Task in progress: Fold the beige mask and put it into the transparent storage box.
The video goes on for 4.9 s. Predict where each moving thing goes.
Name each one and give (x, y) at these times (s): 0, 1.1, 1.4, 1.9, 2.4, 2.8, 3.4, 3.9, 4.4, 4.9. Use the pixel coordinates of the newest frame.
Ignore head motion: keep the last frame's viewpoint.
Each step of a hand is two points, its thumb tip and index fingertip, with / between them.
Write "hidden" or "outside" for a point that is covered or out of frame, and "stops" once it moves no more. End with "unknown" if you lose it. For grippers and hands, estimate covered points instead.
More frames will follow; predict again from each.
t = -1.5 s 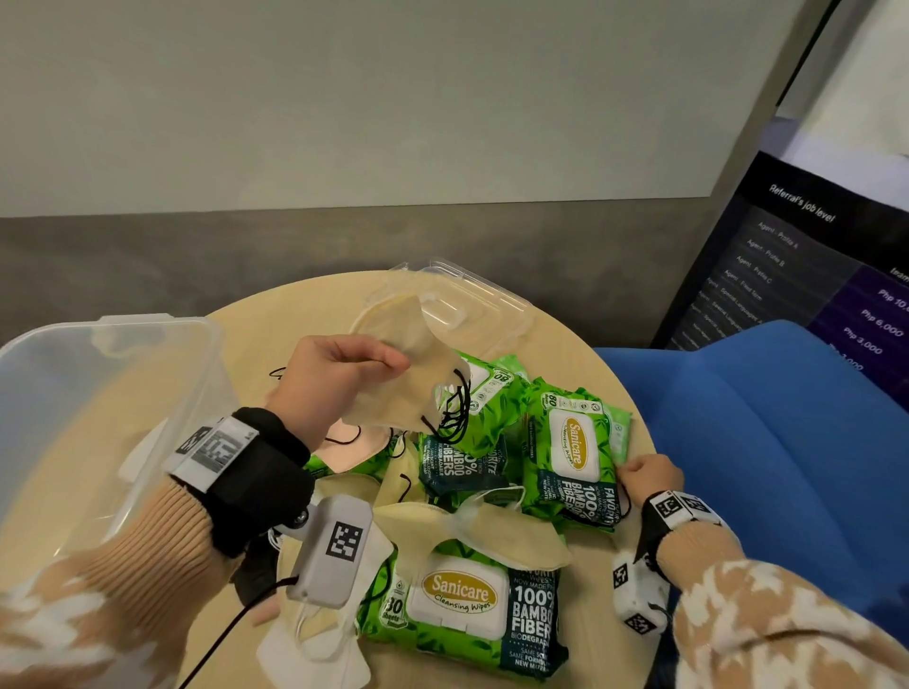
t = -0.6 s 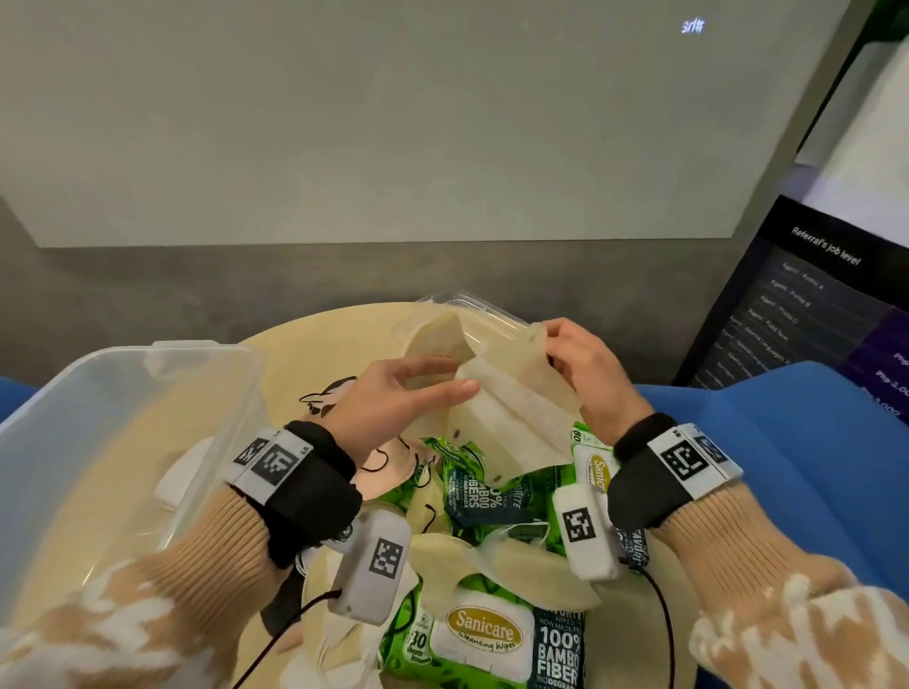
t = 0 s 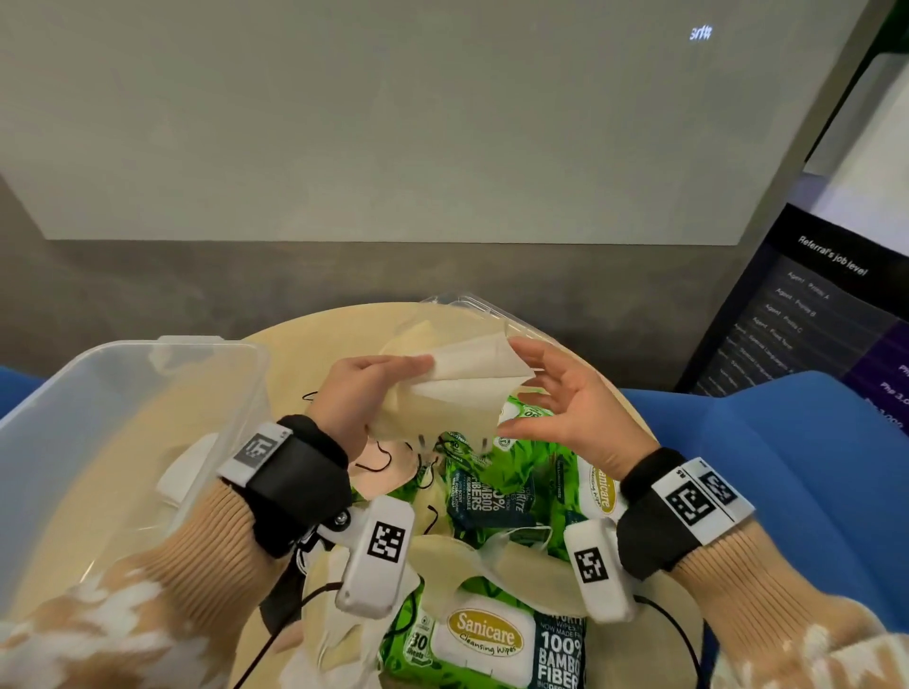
stack of beige masks with black loops: (419, 398) (470, 369) (437, 361) (471, 403) (477, 405) (469, 412) (466, 413) (438, 465) (392, 437) (381, 419)
beige mask with black loops: (443, 561) (443, 561) (443, 561) (443, 561) (443, 561) (443, 561) (443, 561) (443, 561) (440, 564) (426, 548)
white mask: (533, 575) (533, 575) (533, 575) (533, 575) (533, 575) (533, 575) (533, 575) (533, 575) (509, 579) (488, 581)
left hand: (431, 359)/(432, 366) (498, 409)/(494, 380) (435, 383)/(450, 358) (486, 404)/(480, 386) (474, 400)/(472, 396) (462, 385)/(467, 389) (461, 379)/(439, 389) (450, 454)/(451, 452) (393, 413)/(398, 412) (377, 398)/(381, 397)
right hand: (498, 429)/(501, 348) (483, 397)/(505, 362) (505, 417)/(511, 386) (492, 400)/(477, 368) (503, 373)/(487, 323) (505, 374)/(487, 329) (501, 381)/(495, 321) (464, 472)/(471, 343) (490, 612)/(468, 555) (435, 574)/(405, 515)

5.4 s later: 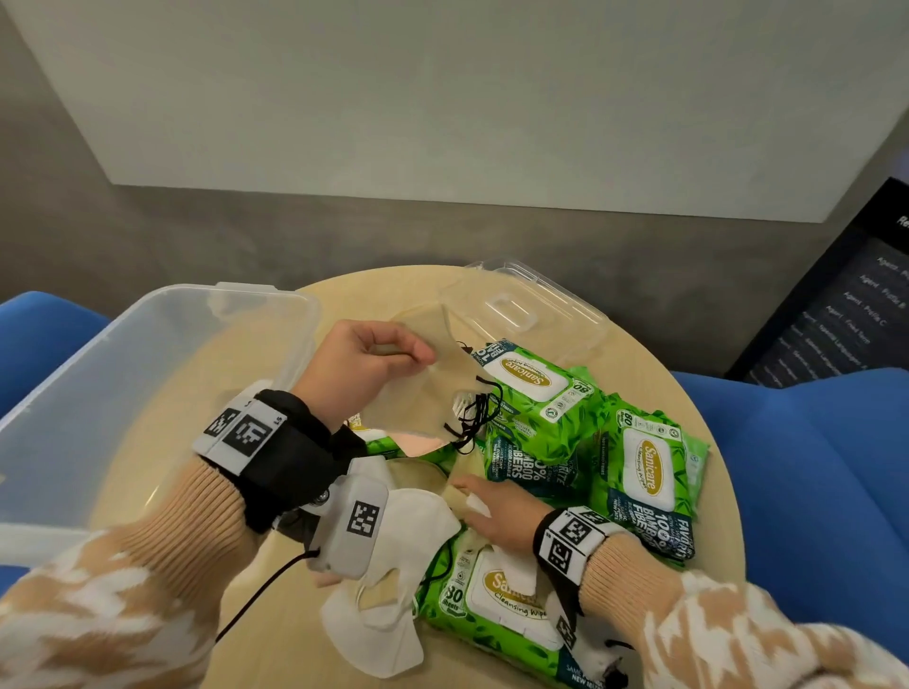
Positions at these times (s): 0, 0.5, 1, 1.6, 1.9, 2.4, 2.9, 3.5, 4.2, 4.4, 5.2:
stack of beige masks with black loops: (423, 381) (412, 353) (463, 355) (429, 342) (432, 306) (480, 394) (498, 356) (496, 381) (492, 365) (492, 364) (496, 335)
beige mask with black loops: (463, 490) (526, 423) (507, 406) (508, 342) (527, 391) (524, 376) (529, 362) hidden hidden hidden hidden
white mask: (504, 547) (563, 459) (568, 425) (587, 415) (596, 419) (624, 419) (596, 410) (595, 401) (593, 392) (593, 391) (531, 346)
beige mask with black loops: hidden hidden (564, 520) (523, 588) stops
left hand: (423, 358)/(430, 359) (404, 329)/(429, 326) (493, 353)/(482, 359) (468, 323)/(455, 305) (486, 360)/(467, 296) (518, 385)/(505, 377) (526, 377)/(518, 357) (512, 356)/(505, 348) (515, 337)/(469, 335) (520, 345)/(450, 307) (555, 361)/(537, 317)
right hand: (461, 512)/(450, 478) (522, 398)/(519, 371) (514, 353)/(513, 326) (530, 357)/(543, 328) (563, 362)/(567, 354) (568, 353)/(569, 334) (544, 350)/(550, 353) (526, 355)/(530, 305) (532, 351)/(539, 291) (533, 347)/(541, 289) (557, 280)/(560, 255)

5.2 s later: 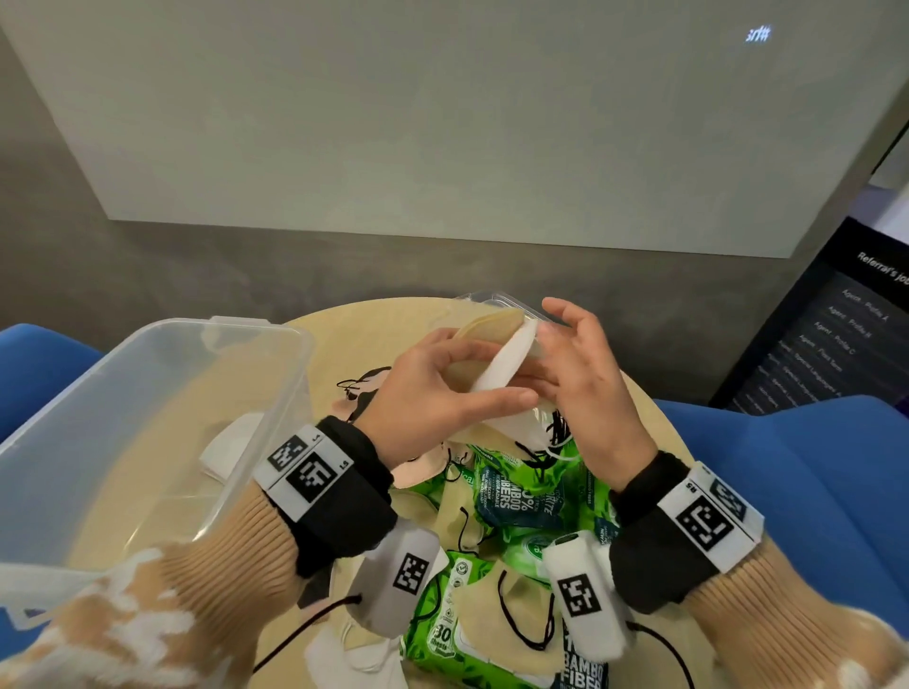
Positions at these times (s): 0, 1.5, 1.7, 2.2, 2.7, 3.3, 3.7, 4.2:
stack of beige masks with black loops: (480, 369) (459, 385) (458, 379) (464, 387) (497, 398) (456, 450) (392, 446) (373, 410)
white mask: (511, 381) (505, 390) (508, 393) (599, 369) hidden hidden hidden hidden
beige mask with black loops: (508, 618) (508, 618) (508, 618) (508, 618) (508, 618) (508, 618) (496, 624) (426, 593)
left hand: (535, 394)/(519, 352) (488, 364)/(508, 323) (490, 365)/(505, 309) (447, 345)/(458, 307) (489, 346)/(488, 304) (449, 429)/(465, 440) (383, 415)/(400, 423) (363, 391)/(373, 392)
right hand: (536, 318)/(539, 295) (508, 366)/(544, 325) (525, 362)/(546, 332) (628, 336)/(620, 329) (545, 361)/(513, 315) (481, 462)/(496, 356) (507, 655)/(461, 598) (404, 576)/(404, 562)

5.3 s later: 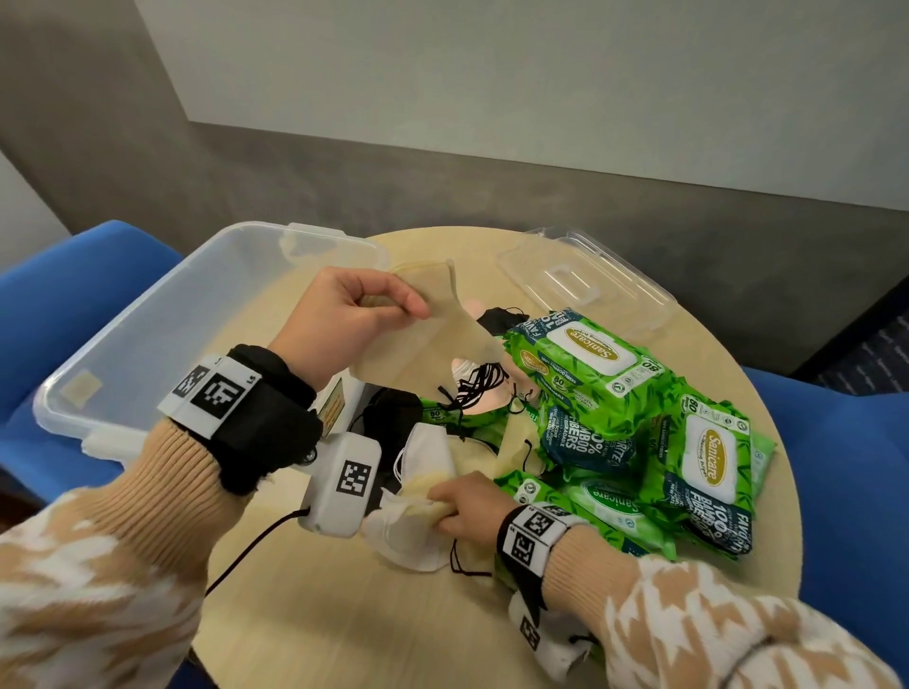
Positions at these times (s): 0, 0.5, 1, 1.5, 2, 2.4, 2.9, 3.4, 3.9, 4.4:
stack of beige masks with black loops: (423, 334) (433, 309) (482, 266) (540, 293) (486, 302) (478, 309) (537, 306) (575, 304) (582, 305) (568, 304)
beige mask with black loops: (433, 500) (484, 450) (662, 349) (687, 306) (714, 292) (714, 395) (719, 370) (760, 416) (773, 437) (685, 400)
white masks with white loops: (412, 514) (443, 443) (654, 285) (704, 192) (652, 233) (622, 225) (759, 198) (772, 174) (836, 382) (708, 314)
left hand: (414, 309)/(425, 313) (418, 286)/(437, 287) (475, 235)/(497, 227) (610, 252)/(586, 261) (539, 263)/(523, 270) (532, 248)/(517, 265) (571, 283)/(552, 290) (581, 270)/(589, 205) (601, 268)/(607, 206) (595, 267)/(552, 232)
right hand: (437, 518)/(425, 503) (469, 429)/(464, 413) (644, 304)/(636, 294) (634, 280)/(626, 258) (753, 279)/(748, 268) (585, 335)/(588, 282) (677, 239)/(670, 242) (626, 286)/(615, 226) (619, 301)/(597, 252) (647, 261)/(631, 233)

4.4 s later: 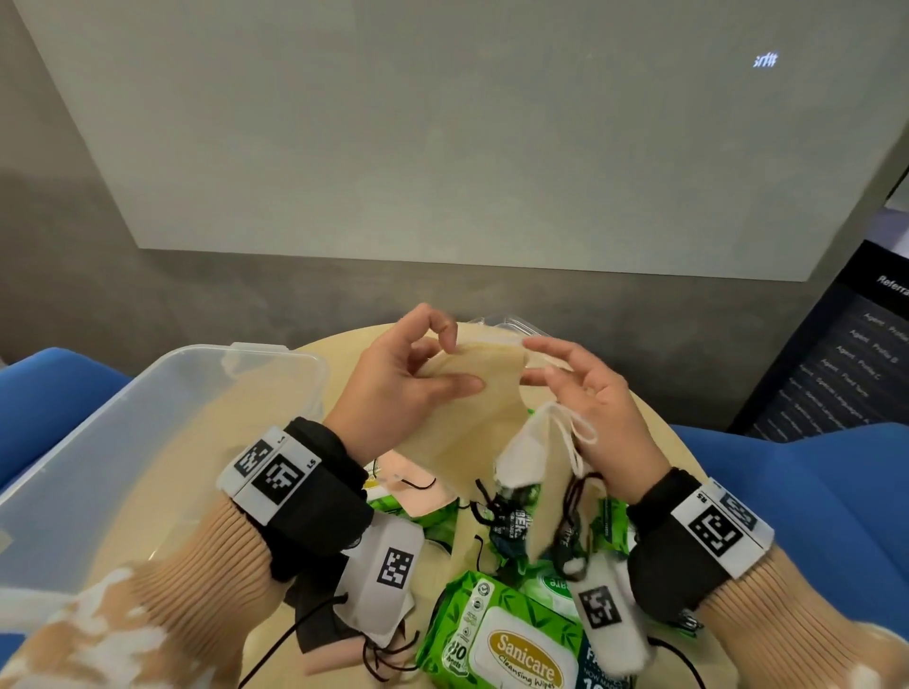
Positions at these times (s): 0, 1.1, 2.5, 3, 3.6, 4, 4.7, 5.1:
stack of beige masks with black loops: (476, 412) (474, 425) (473, 430) (497, 429) (494, 417) (496, 415) (490, 421) (490, 425)
beige mask with black loops: (557, 504) (535, 467) (601, 493) (593, 513) (594, 512) (592, 499) (592, 491) (594, 499)
white masks with white loops: (537, 443) (527, 396) (551, 399) (517, 361) (518, 350) stops
left hand: (489, 382)/(449, 355) (502, 369)/(503, 382) (483, 414)/(455, 401) (492, 406)/(466, 402) (503, 388)/(495, 342) (506, 390)/(507, 344) (494, 380)/(480, 384) (511, 377)/(498, 379)
right hand: (541, 365)/(522, 345) (592, 367)/(578, 350) (555, 383)/(542, 373) (527, 389)/(496, 382) (519, 392)/(499, 353) (526, 386)/(505, 348) (534, 376)/(528, 332) (532, 383)/(521, 336)

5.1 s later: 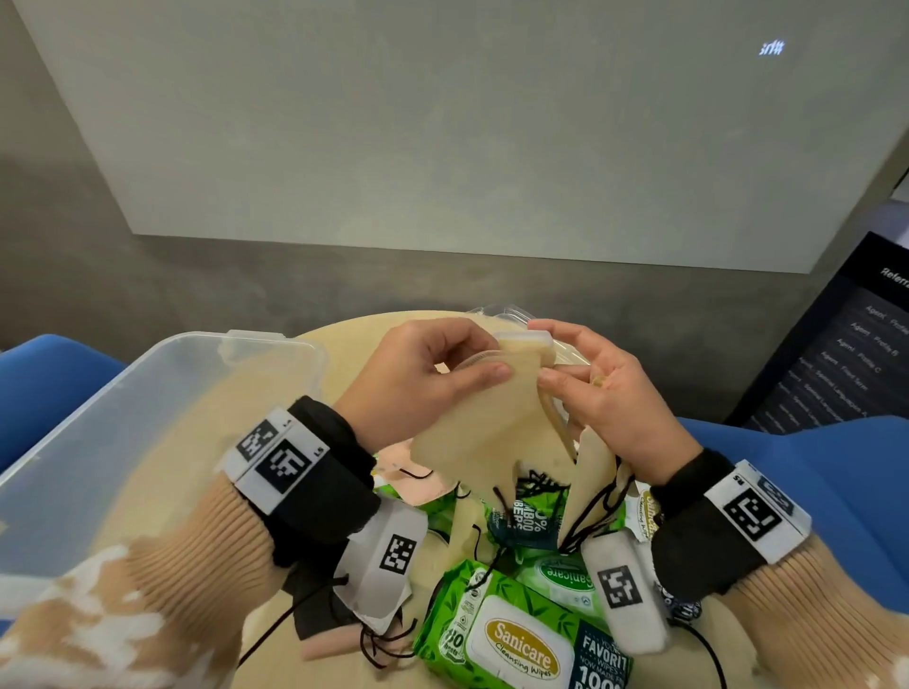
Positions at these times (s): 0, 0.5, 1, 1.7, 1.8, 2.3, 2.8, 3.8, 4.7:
stack of beige masks with black loops: (490, 415) (494, 410) (495, 405) (493, 405) (493, 405) (493, 407) (481, 407) (486, 395) (489, 381)
beige mask with black loops: (594, 490) (593, 495) (590, 497) (582, 482) (581, 482) (582, 481) (592, 491) (577, 493) (603, 469)
left hand: (512, 366)/(499, 368) (518, 359)/(515, 330) (524, 363)/(512, 337) (511, 356)/(503, 346) (509, 355)/(500, 343) (515, 358)/(506, 351) (502, 338)/(518, 320) (487, 373)/(524, 333) (482, 352)/(474, 372)
right hand: (533, 372)/(522, 324) (529, 374)/(514, 320) (531, 352)/(516, 312) (521, 347)/(516, 342) (520, 348)/(511, 345) (528, 349)/(517, 343) (503, 400)/(486, 386) (518, 363)/(502, 370) (581, 338)/(550, 369)

